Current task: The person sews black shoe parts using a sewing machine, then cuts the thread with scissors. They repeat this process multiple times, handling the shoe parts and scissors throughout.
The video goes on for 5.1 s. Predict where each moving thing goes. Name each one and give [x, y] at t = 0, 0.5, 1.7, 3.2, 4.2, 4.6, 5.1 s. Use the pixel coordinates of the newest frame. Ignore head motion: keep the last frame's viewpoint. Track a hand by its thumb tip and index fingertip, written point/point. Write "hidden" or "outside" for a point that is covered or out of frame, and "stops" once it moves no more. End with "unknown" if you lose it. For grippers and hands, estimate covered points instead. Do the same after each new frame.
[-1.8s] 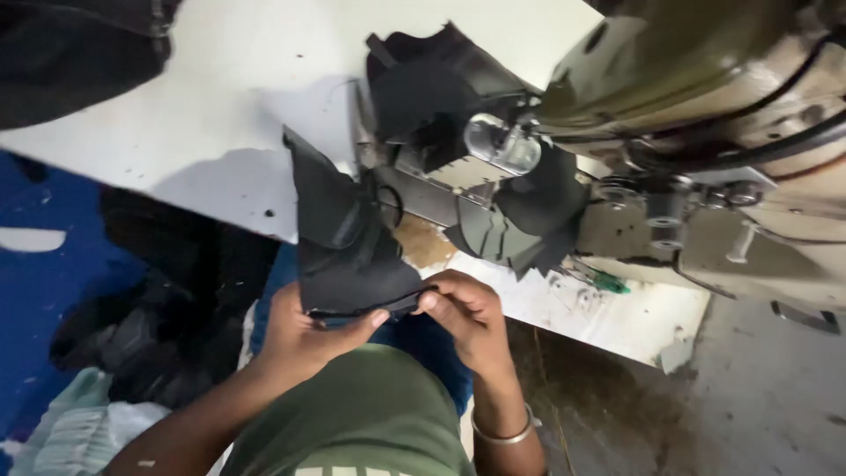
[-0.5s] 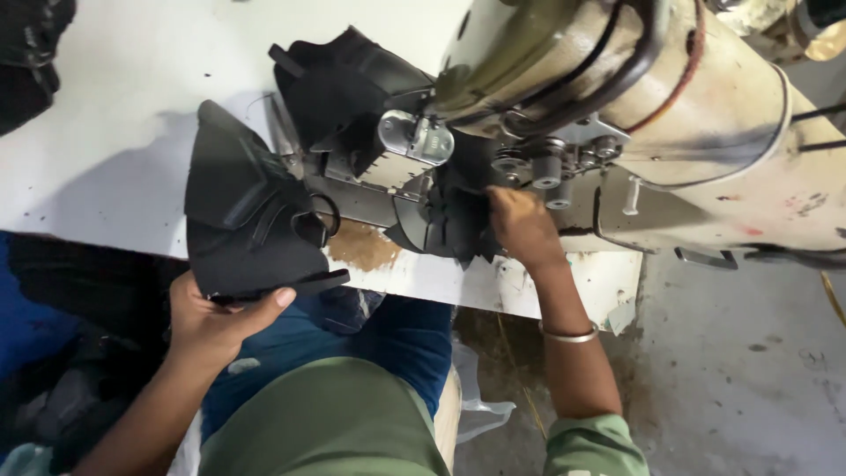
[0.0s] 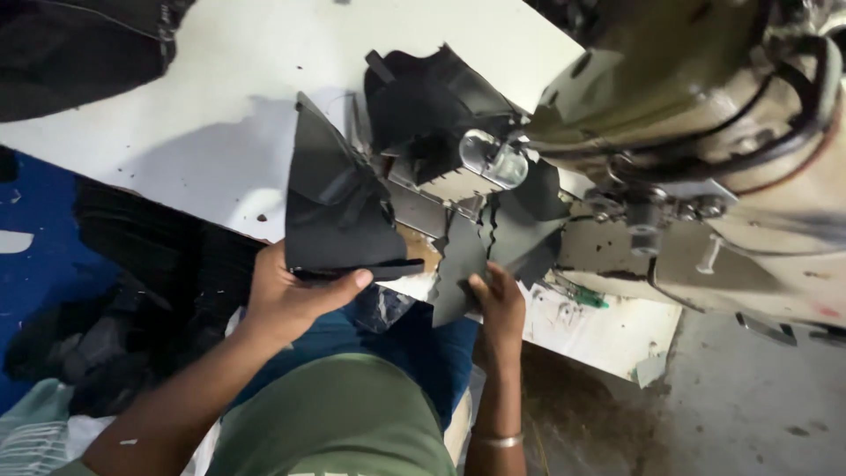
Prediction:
black shoe upper: [337, 205] [338, 213] [337, 211] [336, 220] [436, 302] [510, 232] [504, 214]
grey notched heel panel: [460, 271] [383, 309] [360, 307] [336, 275] [387, 317] [461, 227] [454, 211]
left hand: [363, 279]/[356, 258] [356, 292]/[359, 275] [350, 304]/[357, 282] [336, 281]/[301, 225] [385, 358]/[418, 282] [474, 247]/[511, 189] [463, 235]/[497, 185]
right hand: [474, 281]/[484, 267] [418, 316]/[420, 300] [389, 300]/[425, 303] [361, 311]/[385, 246] [481, 318]/[468, 301] [552, 247]/[532, 230] [545, 242]/[523, 216]

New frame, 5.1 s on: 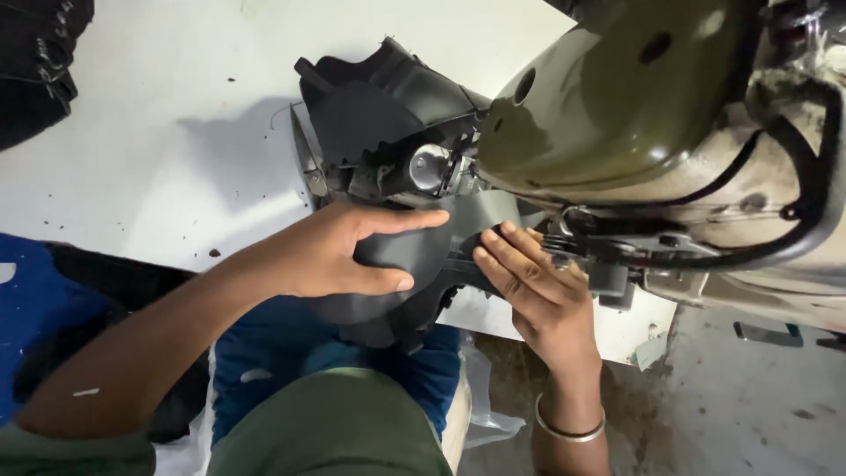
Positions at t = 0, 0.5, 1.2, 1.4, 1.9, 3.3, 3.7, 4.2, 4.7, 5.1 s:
black shoe upper: [456, 251] [464, 240] [458, 235] [455, 230] [454, 242] [439, 230] [436, 226] [444, 219] [446, 220] [439, 226]
grey notched heel panel: [397, 254] [405, 236] [406, 228] [398, 221] [402, 235] [398, 201] [403, 191] [419, 190] [422, 171] [421, 168]
left hand: [405, 288]/[445, 216] [409, 270]/[455, 201] [413, 259]/[460, 196] [416, 254]/[464, 191] [418, 266]/[460, 207] [419, 220]/[436, 199] [430, 204]/[420, 178] [449, 210]/[439, 151] [434, 192]/[462, 139] [435, 183]/[451, 117]
right hand: [511, 274]/[479, 251] [513, 258]/[489, 234] [510, 261]/[482, 230] [506, 262]/[482, 227] [512, 255]/[488, 230] [512, 237]/[507, 216] [467, 167]/[476, 128] [460, 160]/[454, 115] [470, 219]/[496, 189] [450, 248]/[461, 262]

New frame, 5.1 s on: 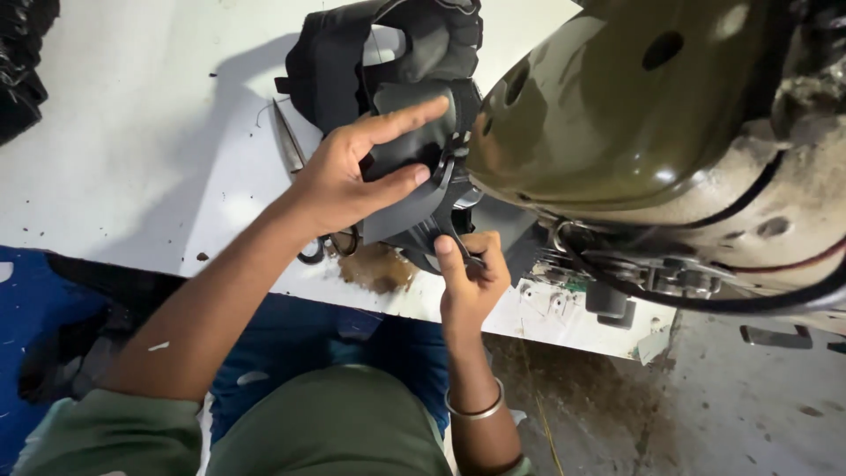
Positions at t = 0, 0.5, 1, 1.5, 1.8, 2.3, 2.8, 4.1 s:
black shoe upper with grey heel panel: [337, 63] [337, 63] [337, 63] [337, 63] [301, 73] [108, 103] [76, 249] outside
black shoe upper: [430, 218] [444, 148] [444, 122] [401, 83] stops
grey notched heel panel: [410, 159] [419, 153] [423, 127] [389, 103] stops
black-handled scissors: [297, 172] [297, 172] [297, 172] [261, 190] [245, 198] [305, 287] [338, 264] [327, 315]
left hand: [423, 176]/[439, 106] [433, 157]/[425, 81] [438, 130]/[414, 65] [348, 120]/[341, 75] [292, 54]/outside [166, 166]/[107, 134] [18, 277]/outside outside
right hand: [441, 241]/[453, 254] [477, 202]/[499, 192] [508, 188]/[530, 163] [511, 169]/[530, 150] [294, 265]/[318, 238] [323, 316]/[333, 320] [351, 324]/[364, 315] [373, 403]/[365, 354]

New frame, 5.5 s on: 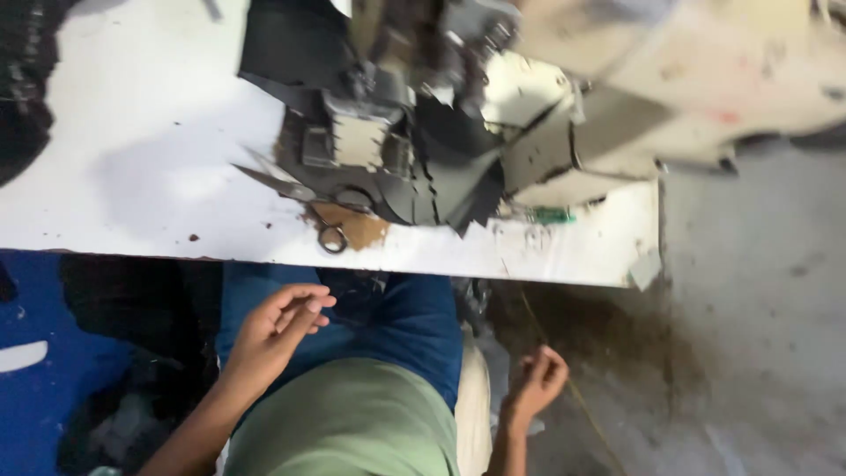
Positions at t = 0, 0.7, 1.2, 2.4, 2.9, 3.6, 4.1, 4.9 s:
black shoe upper: hidden outside [119, 180] [226, 177] [239, 189] [235, 166] [196, 159] [240, 171]
grey notched heel panel: hidden hidden hidden hidden hidden hidden [479, 133] [302, 266]
black-handled scissors: [297, 192] [278, 156] [263, 126] stops
left hand: [313, 304]/[324, 293] [11, 81]/outside [223, 214]/[204, 182] [289, 249]/[282, 207] [289, 247]/[280, 212] [289, 248]/[267, 226] [259, 226]/[237, 194] [287, 243]/[281, 226]
right hand: [545, 355]/[545, 354] [284, 213]/[288, 184] [314, 232]/[319, 201] [311, 242]/[310, 220] [340, 223]/[339, 218] [425, 142]/[431, 138] [496, 95]/[503, 106] [351, 259]/[352, 238]

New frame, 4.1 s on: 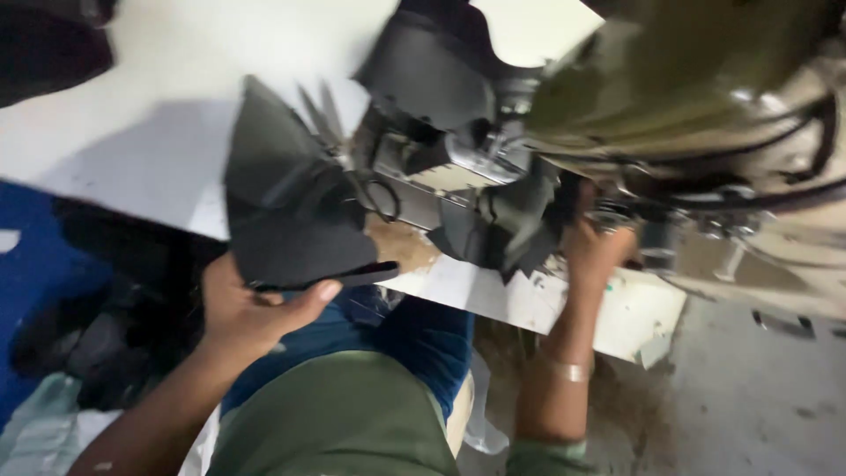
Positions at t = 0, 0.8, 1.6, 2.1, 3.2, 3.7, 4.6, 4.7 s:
black shoe upper: [291, 205] [328, 225] [329, 216] [317, 220] [330, 242] [336, 271] [507, 251] [509, 238]
grey notched heel panel: [555, 218] [358, 331] [355, 326] [362, 297] [330, 300] [324, 315] [452, 254] [456, 230]
left hand: [331, 288]/[319, 249] [353, 310]/[352, 290] [347, 321]/[348, 286] [367, 321]/[365, 305] [331, 317]/[313, 284] [329, 351]/[321, 294] [461, 284]/[503, 212] [466, 260]/[511, 196]
right hand: [585, 189]/[588, 199] [408, 339]/[417, 317] [386, 321]/[436, 320] [405, 310]/[448, 316] [356, 334]/[385, 264] [391, 293]/[398, 278] [543, 269]/[529, 253] [546, 251]/[533, 237]

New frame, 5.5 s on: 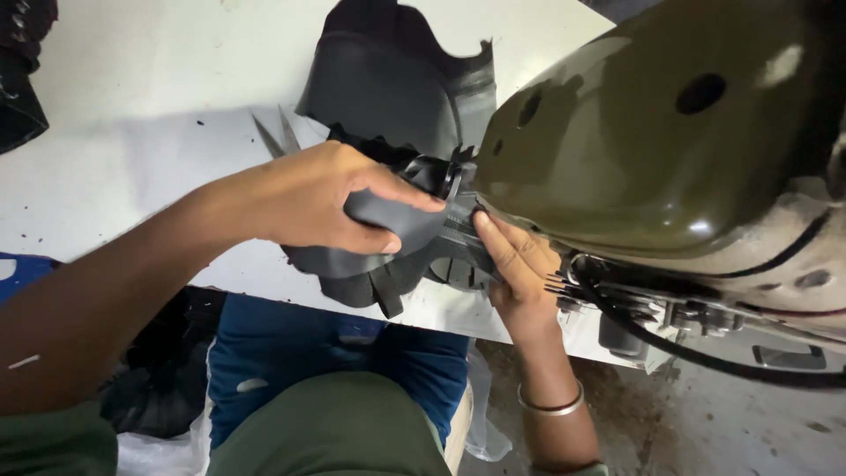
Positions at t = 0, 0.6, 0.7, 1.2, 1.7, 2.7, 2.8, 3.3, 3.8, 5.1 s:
black shoe upper: [443, 245] [425, 215] [423, 208] [436, 197] [440, 210] [450, 158] [450, 146] [441, 112] [388, 81] [388, 81]
grey notched heel panel: [386, 225] [393, 191] [392, 184] [404, 170] [403, 173] [423, 156] [421, 151] [415, 118] [384, 99] [384, 99]
black-handled scissors: [282, 143] [282, 143] [282, 143] [282, 143] [282, 143] [282, 143] [282, 143] [282, 143] [287, 227] [314, 255]
left hand: [387, 250]/[437, 208] [422, 212]/[418, 190] [420, 206]/[407, 177] [435, 188]/[418, 118] [417, 195]/[442, 127] [436, 168]/[427, 99] [434, 161]/[422, 92] [433, 127]/[396, 62] [215, 132]/[157, 95] [224, 84]/[179, 44]
right hand: [500, 258]/[479, 221] [478, 159]/[471, 119] [475, 144]/[471, 103] [459, 118]/[465, 86] [470, 263]/[546, 195] [471, 225]/[511, 187] [475, 220]/[509, 170] [515, 206]/[562, 166] [319, 272]/[327, 237] [296, 288]/[303, 291]

